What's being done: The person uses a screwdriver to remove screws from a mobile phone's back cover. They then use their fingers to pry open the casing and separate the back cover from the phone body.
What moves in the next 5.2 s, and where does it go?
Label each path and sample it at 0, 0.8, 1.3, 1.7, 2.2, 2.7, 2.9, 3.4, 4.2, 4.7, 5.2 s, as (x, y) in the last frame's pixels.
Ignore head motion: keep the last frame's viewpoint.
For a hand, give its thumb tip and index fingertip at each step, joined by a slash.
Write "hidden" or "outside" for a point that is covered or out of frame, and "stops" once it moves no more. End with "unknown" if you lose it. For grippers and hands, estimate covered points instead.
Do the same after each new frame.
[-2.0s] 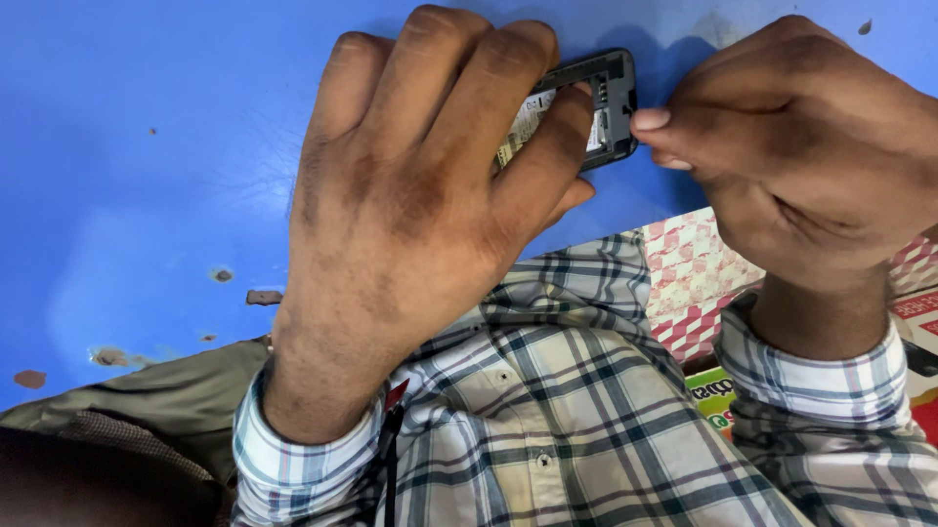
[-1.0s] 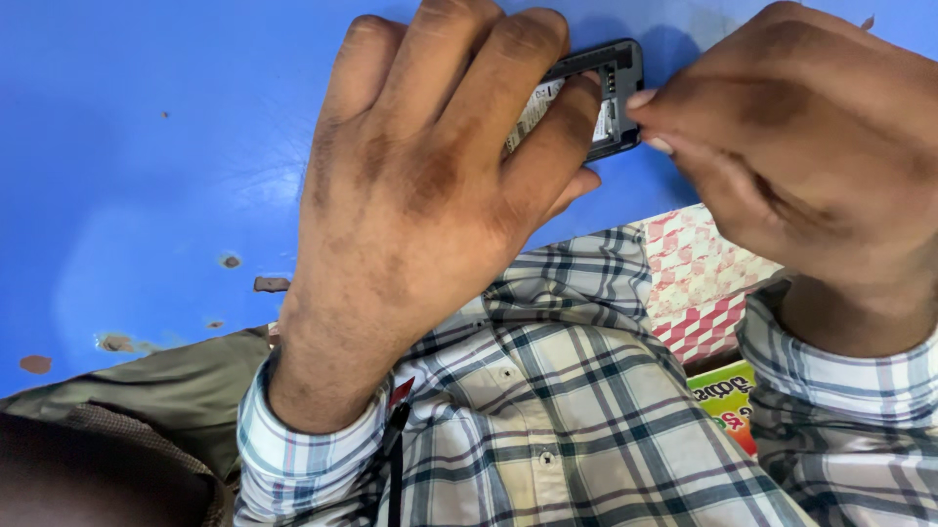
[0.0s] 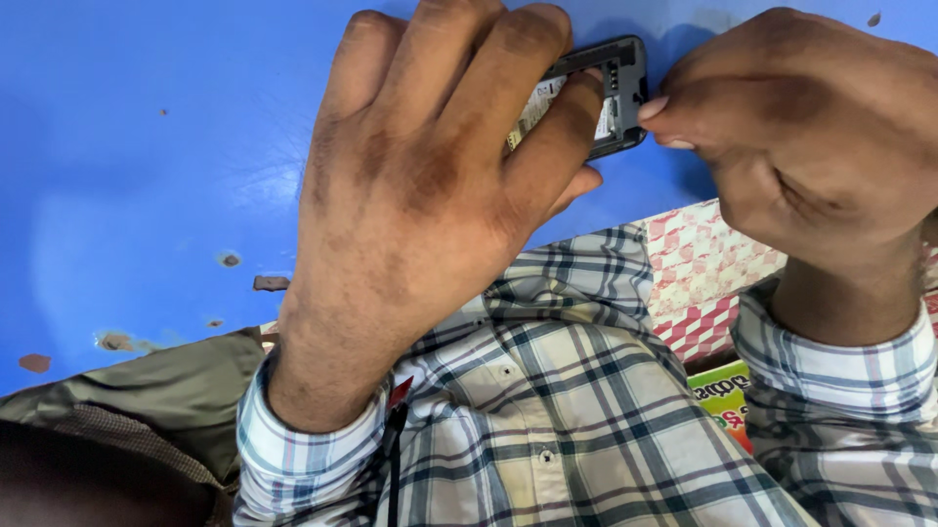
dark grey phone with open battery bay: (539, 107) (539, 106) (543, 105) (542, 104) (536, 109) (540, 111) (547, 107) (546, 98) (532, 119) (500, 141) (535, 118)
left hand: (555, 207)/(558, 101) (550, 207)/(558, 97) (550, 205)/(561, 100) (550, 203)/(555, 102) (545, 193)/(538, 108) (546, 193)/(543, 110) (551, 210)/(553, 112) (561, 191)/(558, 102) (576, 127)/(524, 40) (421, 32)/outside (597, 189)/(572, 57)
right hand: (696, 89)/(677, 109) (672, 117)/(666, 121) (672, 129)/(667, 113) (666, 117)/(681, 103) (673, 144)/(662, 138) (671, 125)/(680, 131) (676, 142)/(706, 146) (686, 123)/(704, 147) (803, 52)/(801, 35) (795, 47)/(791, 21) (745, 44)/(732, 30)

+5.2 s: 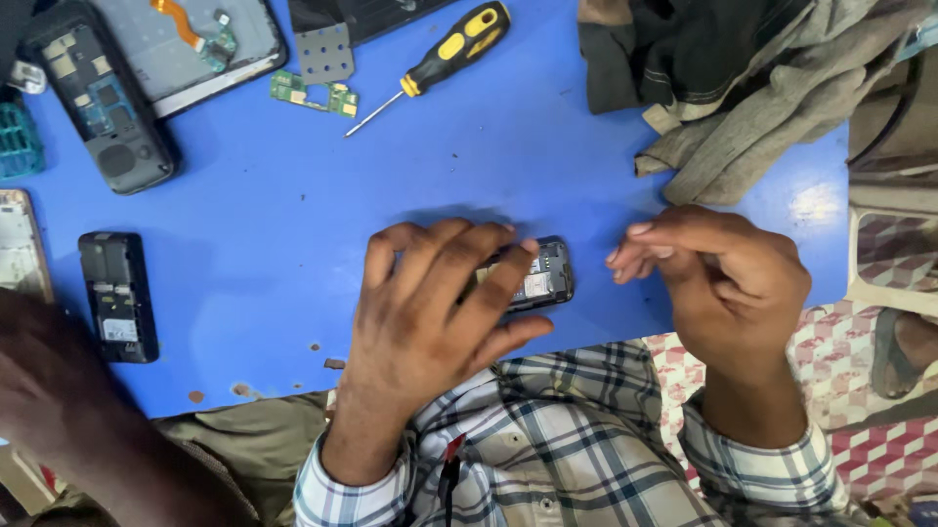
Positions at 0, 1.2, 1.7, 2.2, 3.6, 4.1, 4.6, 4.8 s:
dark grey phone with open battery bay: (498, 280) (512, 277) (514, 277) (520, 279) (538, 287) (526, 278) (520, 281) (519, 272)
thin metal pry tool: hidden hidden hidden (663, 257) (661, 315) (679, 288) hidden hidden
left hand: (544, 324)/(516, 250) (541, 292)/(562, 273) (540, 291)/(562, 272) (558, 318)/(538, 273) (532, 298)/(513, 288) (521, 284)/(506, 284) (523, 298)/(505, 288) (536, 313)/(510, 282)
right hand: (653, 237)/(645, 227) (623, 246)/(615, 235) (625, 247)/(612, 236) (620, 268)/(634, 216) (599, 313)/(616, 272) (665, 321)/(628, 249) (669, 242)/(660, 209) (667, 249)/(672, 227)

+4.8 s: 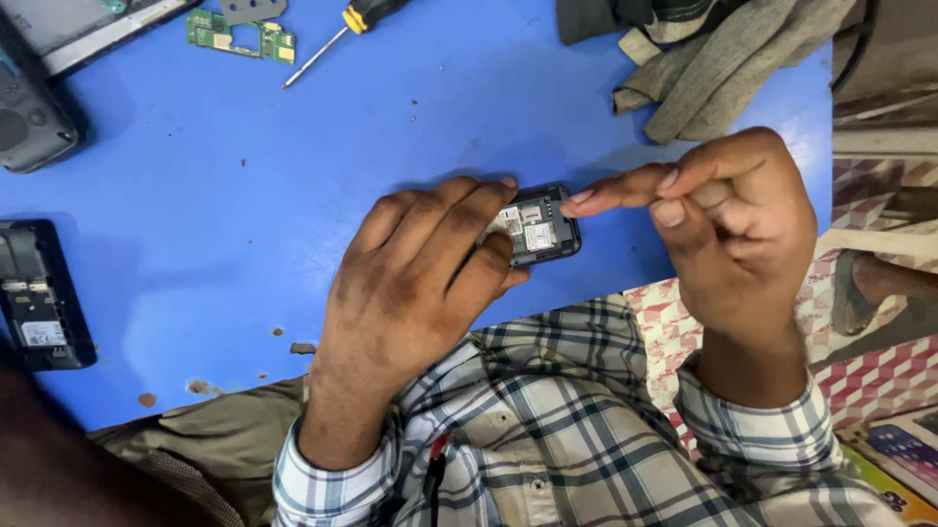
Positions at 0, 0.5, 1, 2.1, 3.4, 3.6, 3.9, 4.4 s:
thin metal pry tool: hidden hidden (598, 250) (585, 237) (581, 239) stops
right hand: (670, 194)/(674, 169) (664, 215)/(676, 193) (607, 230)/(623, 231) (596, 221)/(638, 214) (576, 238)/(625, 230) (574, 238)/(624, 233) (575, 239)/(624, 238) (567, 242)/(611, 243)

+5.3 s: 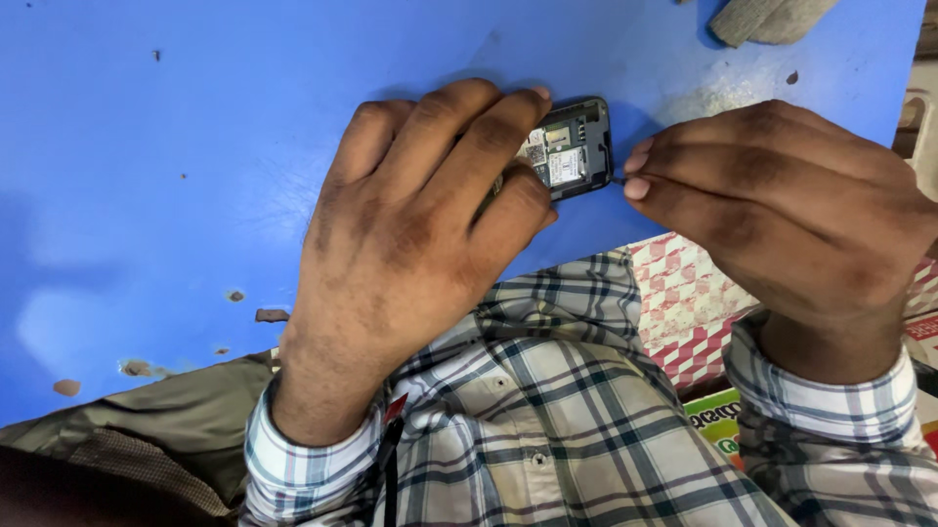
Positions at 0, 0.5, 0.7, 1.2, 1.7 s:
right hand: (625, 199)/(643, 182) (620, 210)/(637, 186) (616, 206)/(634, 181) (625, 167)/(660, 168) (634, 195)/(641, 171)

